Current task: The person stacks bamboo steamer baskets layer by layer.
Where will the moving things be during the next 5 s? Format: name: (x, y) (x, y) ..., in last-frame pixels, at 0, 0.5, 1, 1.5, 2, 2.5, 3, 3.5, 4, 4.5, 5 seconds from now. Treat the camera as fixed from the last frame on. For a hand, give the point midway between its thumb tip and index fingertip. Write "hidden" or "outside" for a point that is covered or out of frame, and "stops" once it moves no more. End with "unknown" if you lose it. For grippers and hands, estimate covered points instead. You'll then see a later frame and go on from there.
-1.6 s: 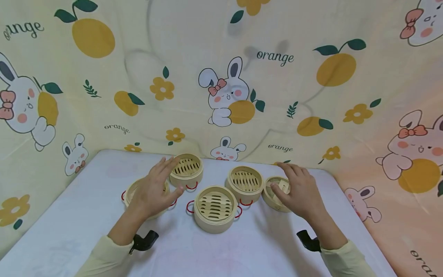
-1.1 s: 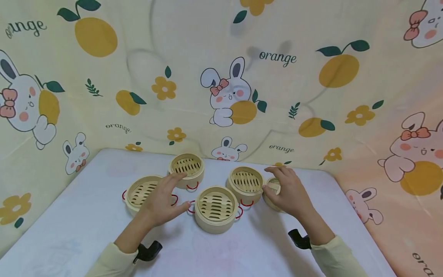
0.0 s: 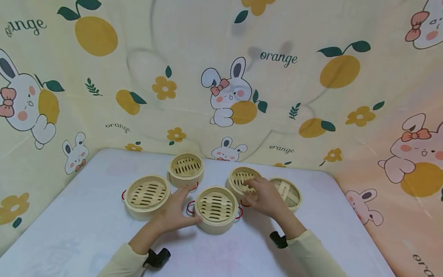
bamboo steamer basket with red handles: (244, 184) (244, 183) (244, 184) (244, 184) (243, 183) (246, 178) (242, 179) (238, 180) (232, 184) (224, 191) (220, 195)
right hand: (250, 190) (248, 194) (248, 194) (248, 194) (249, 192) (251, 189) (248, 192) (244, 195) (239, 201) (231, 207) (228, 210)

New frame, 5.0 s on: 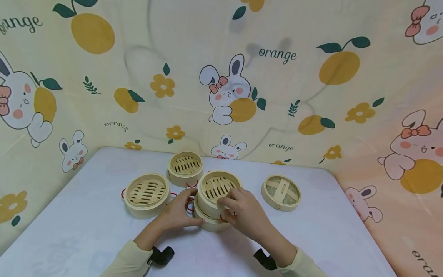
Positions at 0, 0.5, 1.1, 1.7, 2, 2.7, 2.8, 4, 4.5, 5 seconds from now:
left hand: (205, 205) (205, 205) (206, 205) (206, 205) (208, 206) (208, 205) (207, 203) (170, 202) (159, 206) (155, 208)
right hand: (227, 208) (225, 210) (223, 212) (222, 212) (223, 212) (224, 208) (230, 203) (236, 200) stops

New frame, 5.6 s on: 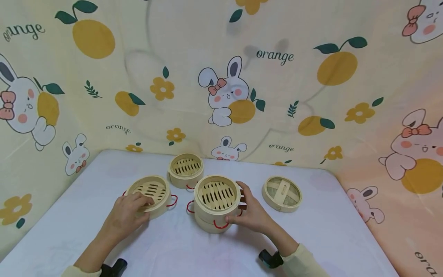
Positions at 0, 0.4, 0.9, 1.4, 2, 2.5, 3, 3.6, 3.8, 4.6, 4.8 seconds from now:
bamboo steamer basket with red handles: (148, 195) (147, 195) (147, 192) (151, 189) (158, 181) (166, 174) (177, 170) (187, 169) (189, 169) (202, 174) (205, 175)
left hand: (154, 209) (154, 208) (152, 205) (155, 201) (160, 194) (166, 188) (178, 185) (186, 185) (189, 185) (203, 191) (206, 192)

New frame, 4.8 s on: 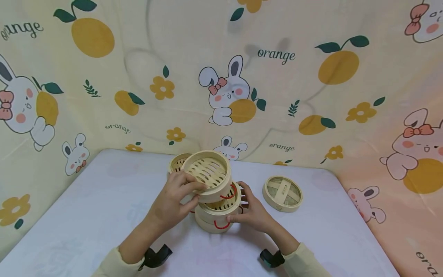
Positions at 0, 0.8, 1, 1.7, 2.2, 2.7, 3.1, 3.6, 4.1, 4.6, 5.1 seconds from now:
bamboo steamer basket with red handles: (206, 175) (212, 181) (213, 183) (218, 186) stops
left hand: (207, 192) (212, 196) (213, 197) (218, 201) (219, 201) (220, 201) (220, 201) (222, 200) (207, 186) (192, 175) (189, 174)
right hand: (234, 199) (235, 198) (235, 198) (235, 198) (235, 198) (235, 197) (235, 196) (234, 197) (239, 190) (237, 186) (235, 185)

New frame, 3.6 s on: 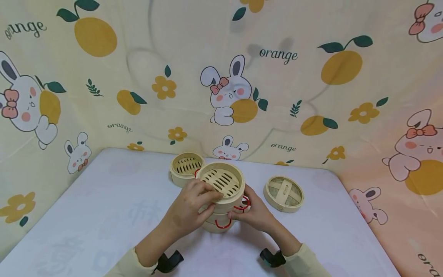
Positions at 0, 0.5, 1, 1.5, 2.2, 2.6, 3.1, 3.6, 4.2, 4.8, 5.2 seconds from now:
bamboo steamer basket with red handles: (186, 168) (186, 168) (186, 168) (186, 168) (187, 165) (186, 166) (186, 166) (189, 165) (186, 163) (182, 161) (186, 156)
left hand: (223, 200) (208, 186) (193, 175) (190, 174) (191, 178) (192, 179) (192, 179) (191, 179) (189, 177) (184, 171) (183, 167)
right hand: (235, 197) (240, 190) (238, 186) stops

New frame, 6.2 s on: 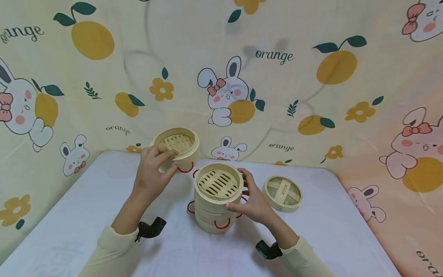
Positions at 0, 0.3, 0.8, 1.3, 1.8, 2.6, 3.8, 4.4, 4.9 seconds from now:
bamboo steamer basket with red handles: (176, 149) (183, 151) (195, 156) (206, 164) (214, 168) (219, 173) stops
left hand: (180, 159) (186, 163) (195, 170) (207, 178) (214, 183) (218, 186) (220, 188) (217, 183) (201, 175)
right hand: (234, 186) (234, 186) (234, 186) (234, 186) (234, 186) (235, 185) (235, 186) (241, 183) (265, 188)

